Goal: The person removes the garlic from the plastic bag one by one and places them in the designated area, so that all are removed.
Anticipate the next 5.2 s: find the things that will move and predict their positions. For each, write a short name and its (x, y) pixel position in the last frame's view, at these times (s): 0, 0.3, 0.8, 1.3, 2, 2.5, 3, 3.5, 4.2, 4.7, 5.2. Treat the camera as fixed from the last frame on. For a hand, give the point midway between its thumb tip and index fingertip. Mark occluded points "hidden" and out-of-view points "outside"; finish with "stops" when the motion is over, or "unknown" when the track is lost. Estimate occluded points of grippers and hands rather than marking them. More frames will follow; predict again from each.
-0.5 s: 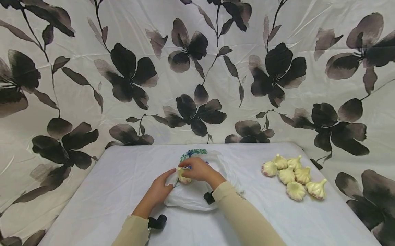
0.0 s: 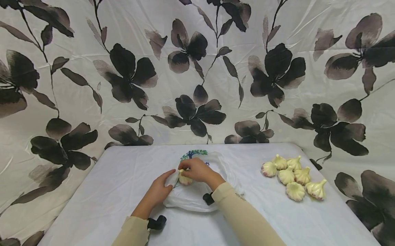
garlic bulb: (185, 178) (186, 178) (188, 176) (195, 173) (209, 169) (218, 167) (231, 166) (243, 167) (261, 171) (269, 175) (276, 179)
right hand: (175, 171) (176, 170) (179, 167) (187, 164) (201, 160) (211, 158) (224, 156) (237, 157) (255, 161) (263, 164) (269, 169)

